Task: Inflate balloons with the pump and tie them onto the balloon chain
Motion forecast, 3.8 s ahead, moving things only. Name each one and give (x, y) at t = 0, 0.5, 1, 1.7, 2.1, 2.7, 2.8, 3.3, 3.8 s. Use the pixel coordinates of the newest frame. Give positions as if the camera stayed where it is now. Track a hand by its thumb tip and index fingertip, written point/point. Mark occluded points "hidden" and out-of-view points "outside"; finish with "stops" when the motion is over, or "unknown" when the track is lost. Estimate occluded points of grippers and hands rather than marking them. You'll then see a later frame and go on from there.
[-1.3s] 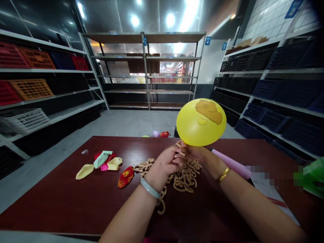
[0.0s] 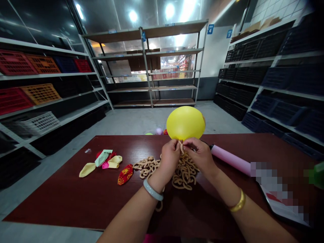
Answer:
inflated yellow balloon: (186, 124) (182, 123) (182, 122) (182, 119) (180, 121) (180, 121) (179, 120) (186, 118) (191, 124)
left hand: (180, 142)/(181, 148) (180, 144)/(180, 148) (183, 143)/(184, 146) (183, 143)/(183, 147) (183, 145)/(183, 147) (181, 144)/(182, 146) (181, 144)/(182, 146) (184, 144)/(185, 145) (196, 150)/(194, 154)
right hand: (184, 146)/(183, 145) (184, 145)/(183, 146) (187, 142)/(188, 143) (187, 143)/(187, 140) (185, 145)/(188, 143) (186, 145)/(187, 144) (187, 144)/(187, 144) (189, 140)/(187, 141) (194, 137)/(192, 142)

